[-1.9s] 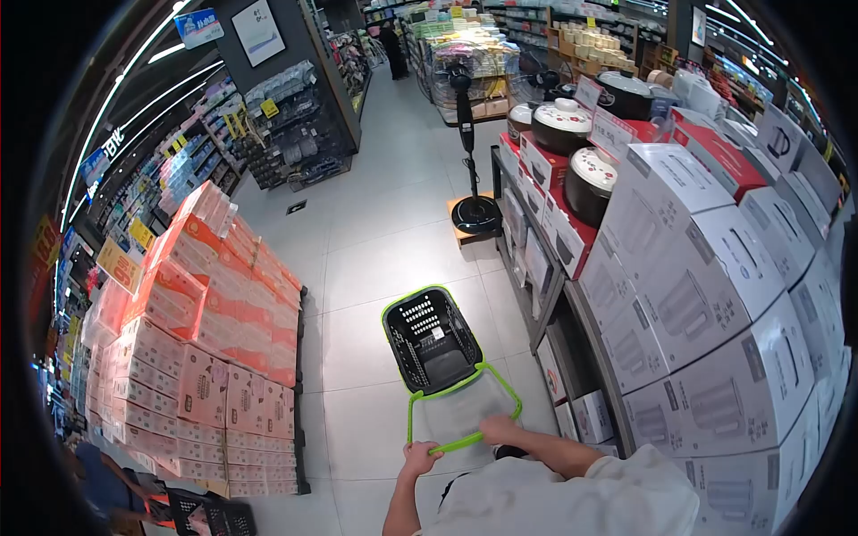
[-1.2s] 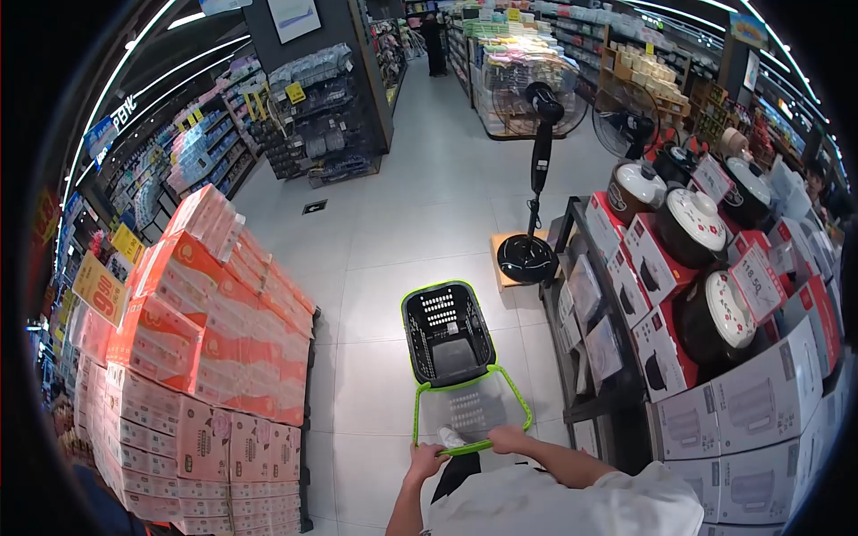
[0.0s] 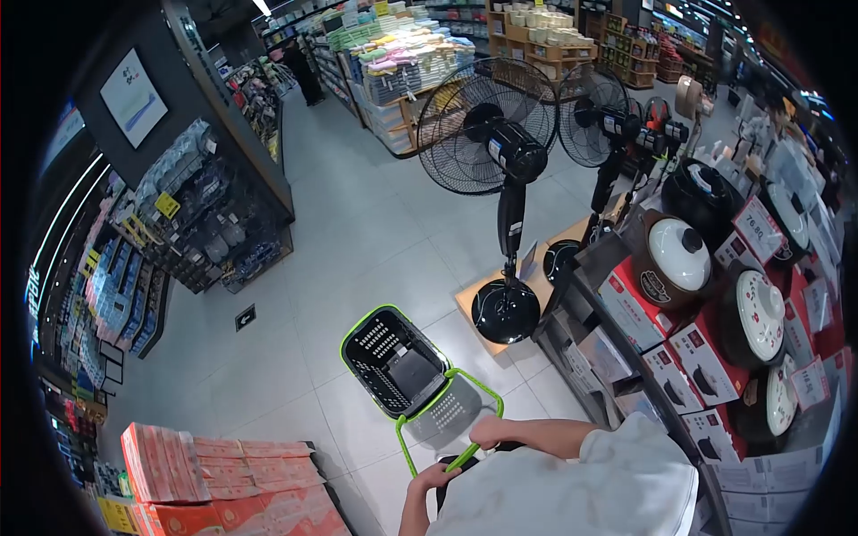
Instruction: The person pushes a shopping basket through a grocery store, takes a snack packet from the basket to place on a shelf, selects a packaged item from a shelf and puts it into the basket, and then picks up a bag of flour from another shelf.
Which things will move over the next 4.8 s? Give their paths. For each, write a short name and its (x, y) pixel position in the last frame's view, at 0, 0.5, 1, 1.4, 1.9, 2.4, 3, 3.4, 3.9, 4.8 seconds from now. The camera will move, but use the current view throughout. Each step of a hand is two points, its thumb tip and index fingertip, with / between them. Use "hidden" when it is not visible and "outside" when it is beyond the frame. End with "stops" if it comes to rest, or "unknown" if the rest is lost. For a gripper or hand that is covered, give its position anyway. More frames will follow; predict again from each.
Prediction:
black shopping basket with green handle: (394, 362) (360, 321) (300, 315) (277, 311) (254, 302) (224, 310) (193, 335) (175, 331) (165, 331) (146, 347)
left hand: (461, 471)/(451, 478) (428, 415)/(424, 423) (382, 374)/(383, 384) (358, 339)/(361, 352) (329, 291)/(333, 304) (281, 291)/(286, 302) (230, 322)/(235, 331) (202, 341)/(205, 351) (183, 355)/(184, 363) (152, 381)/(152, 380)
right hand: (487, 443)/(486, 441) (450, 385)/(449, 384) (400, 343)/(399, 344) (371, 312)/(370, 313) (333, 268)/(334, 272) (285, 270)/(285, 274) (236, 302)/(238, 306) (204, 323)/(206, 327) (186, 340)/(189, 342) (158, 374)/(161, 374)

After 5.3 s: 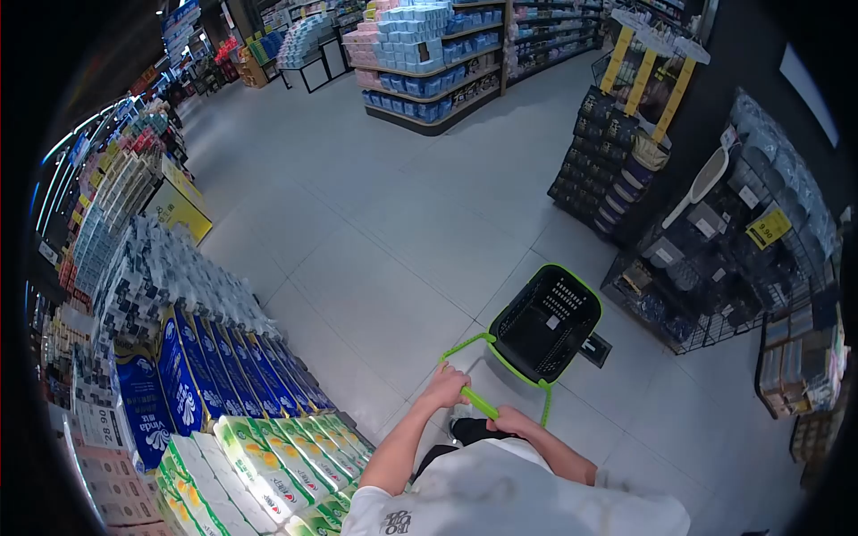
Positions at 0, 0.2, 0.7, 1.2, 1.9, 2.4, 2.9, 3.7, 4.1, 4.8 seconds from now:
black shopping basket with green handle: (546, 324) (547, 305) (528, 266) (502, 244) (545, 282) (597, 309) (638, 323) (688, 339) (711, 378) (718, 443)
left hand: (466, 402)/(467, 389) (464, 373)/(465, 359) (433, 318)/(439, 304) (409, 296)/(417, 287) (443, 283)/(454, 276) (492, 281)/(502, 278) (541, 277)/(552, 275) (620, 291)/(628, 292) (655, 324)/(662, 326) (690, 365)/(694, 367)
right hand: (492, 426)/(492, 427) (487, 400)/(487, 402) (450, 351)/(450, 353) (420, 331)/(427, 335) (437, 317)/(438, 319) (480, 312)/(482, 317) (527, 308)/(527, 313) (602, 315)/(601, 322) (637, 346)/(635, 351) (671, 384)/(669, 384)

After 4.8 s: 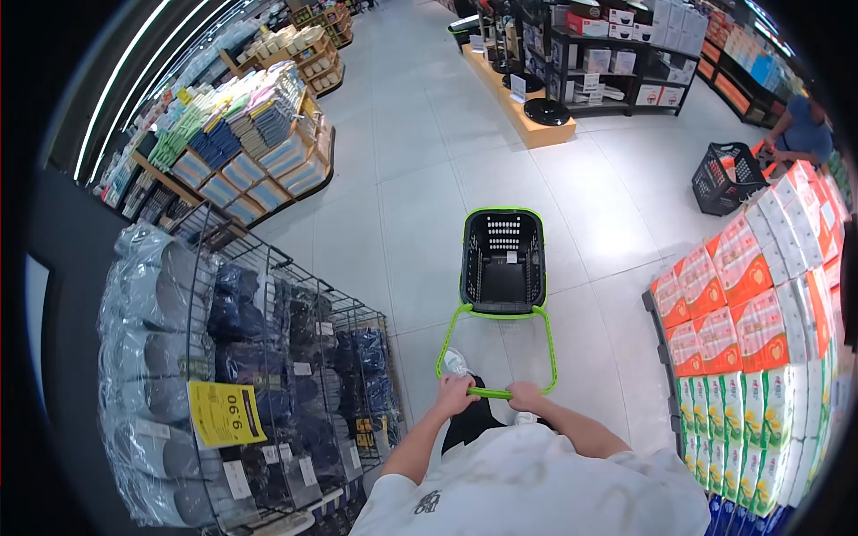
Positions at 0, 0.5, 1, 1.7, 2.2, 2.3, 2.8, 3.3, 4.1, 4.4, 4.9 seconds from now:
black shopping basket with green handle: (504, 263) (476, 199) (461, 154) (465, 109) (462, 88) (461, 82) (465, 68) (479, 58) (492, 53) (507, 54) (548, 59)
left hand: (477, 398)/(471, 389) (456, 309)/(457, 306) (433, 231)/(434, 231) (431, 159)/(431, 159) (423, 122)/(425, 123) (421, 118)/(423, 118) (428, 88)/(430, 89) (440, 71)/(442, 71) (454, 61)/(456, 63) (468, 61)/(469, 63) (505, 68)/(507, 70)
right hand: (512, 400)/(508, 396) (498, 320)/(495, 316) (465, 246)/(464, 246) (448, 172)/(450, 173) (435, 137)/(439, 139) (429, 127)/(433, 130) (431, 99)/(437, 103) (439, 79)/(444, 84) (454, 72)/(459, 76) (471, 72)/(475, 76) (513, 82)/(516, 85)

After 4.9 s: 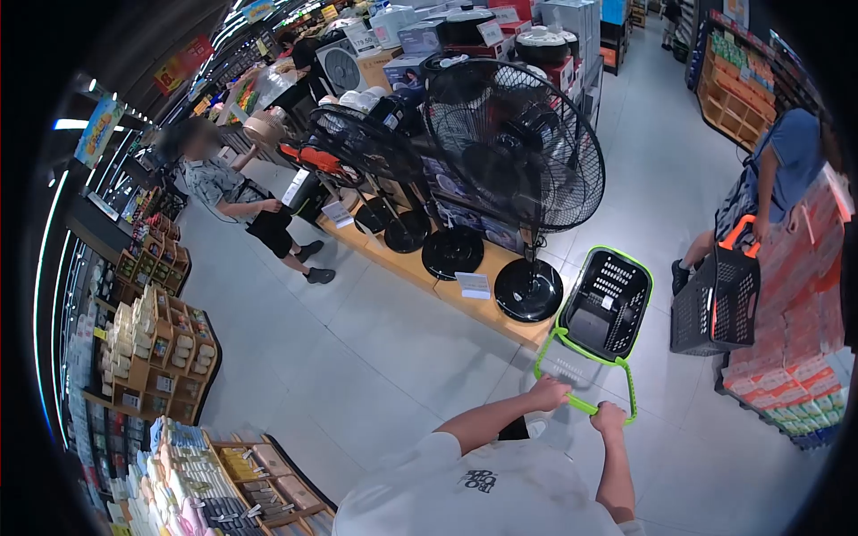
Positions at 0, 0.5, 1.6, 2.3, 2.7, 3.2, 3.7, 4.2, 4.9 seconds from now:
black shopping basket with green handle: (606, 306) (631, 239) (637, 141) (627, 114) (626, 101) (636, 88) (639, 81) (637, 71) (645, 66)
left hand: (567, 400)/(566, 396) (617, 334)/(614, 332) (643, 188)/(639, 183) (638, 149)/(633, 149) (635, 130)/(631, 131) (635, 111)/(630, 112) (634, 101)/(630, 101) (634, 86)/(631, 87) (636, 78)/(634, 80)
right hand: (596, 416)/(599, 412) (641, 345)/(643, 345) (657, 197)/(659, 200) (651, 160)/(654, 162) (648, 139)/(651, 141) (644, 120)/(648, 123) (644, 107)/(647, 111) (645, 92)/(646, 95) (646, 81)/(647, 84)

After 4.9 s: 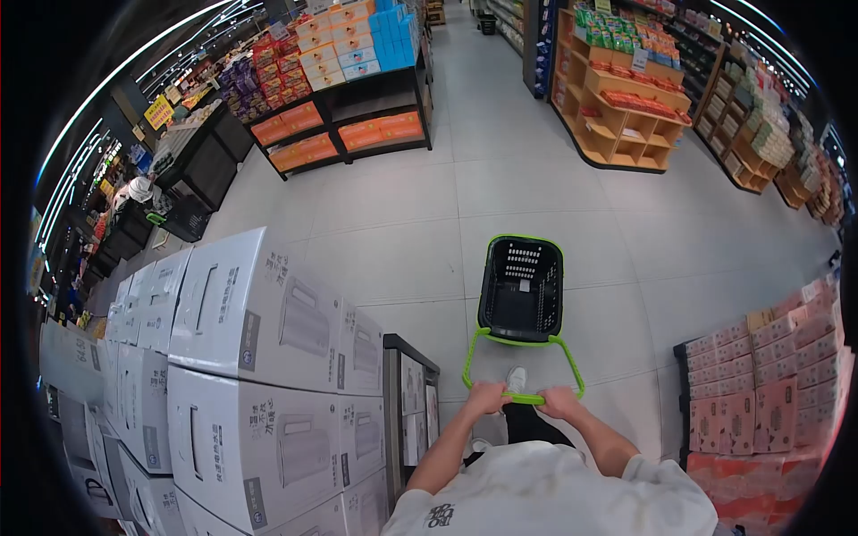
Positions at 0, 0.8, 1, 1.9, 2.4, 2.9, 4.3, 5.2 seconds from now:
black shopping basket with green handle: (521, 289) (525, 182) (520, 164) (524, 108) (526, 88) (508, 70) (487, 48) (469, 38)
left hand: (510, 400)/(503, 394) (522, 273)/(514, 276) (519, 245)/(510, 252) (515, 160)/(512, 165) (522, 129)/(517, 133) (514, 98)/(512, 103) (501, 61)/(496, 65) (466, 48)/(463, 51)
right hand: (538, 405)/(541, 402) (549, 277)/(552, 276) (545, 250)/(547, 248) (541, 159)/(540, 157) (544, 124)/(543, 123) (532, 97)/(532, 97) (511, 64)/(512, 65) (473, 48)/(476, 49)

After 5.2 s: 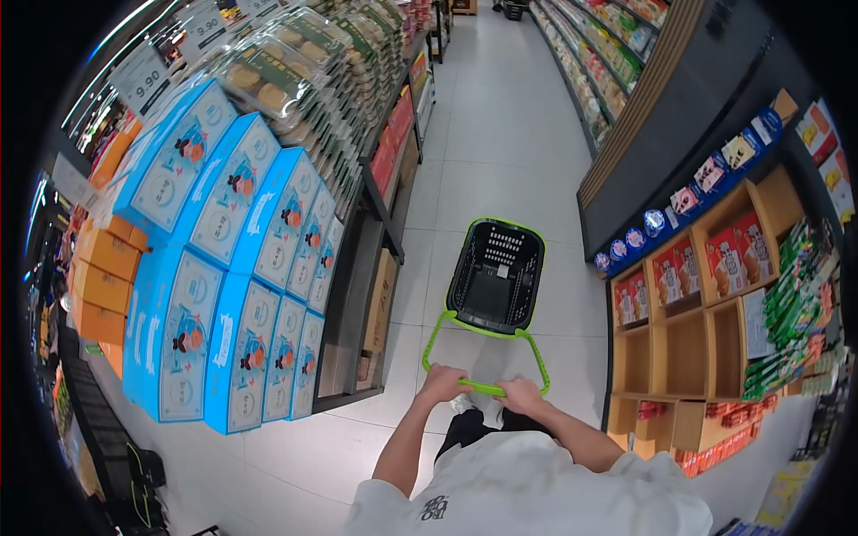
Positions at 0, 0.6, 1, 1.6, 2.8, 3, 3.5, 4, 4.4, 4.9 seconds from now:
black shopping basket with green handle: (496, 276) (516, 216) (526, 176) (495, 124) (498, 67) (492, 64) (473, 75) (468, 79) stops
left hand: (471, 391)/(462, 383) (491, 338)/(486, 335) (493, 273)/(490, 271) (481, 192)/(480, 193) (481, 109)/(481, 109) (463, 96)/(459, 93) (443, 126)/(443, 130) (438, 145)/(434, 156) (402, 127)/(395, 131) (393, 127)/(390, 128)
right hand: (494, 398)/(500, 391) (521, 346)/(523, 340) (529, 281)/(535, 281) (511, 199)/(519, 196) (501, 120)/(505, 124) (491, 116)/(494, 120) (461, 105)/(459, 107) (415, 88)/(410, 81) (408, 89)/(402, 84) (412, 89)/(409, 88)

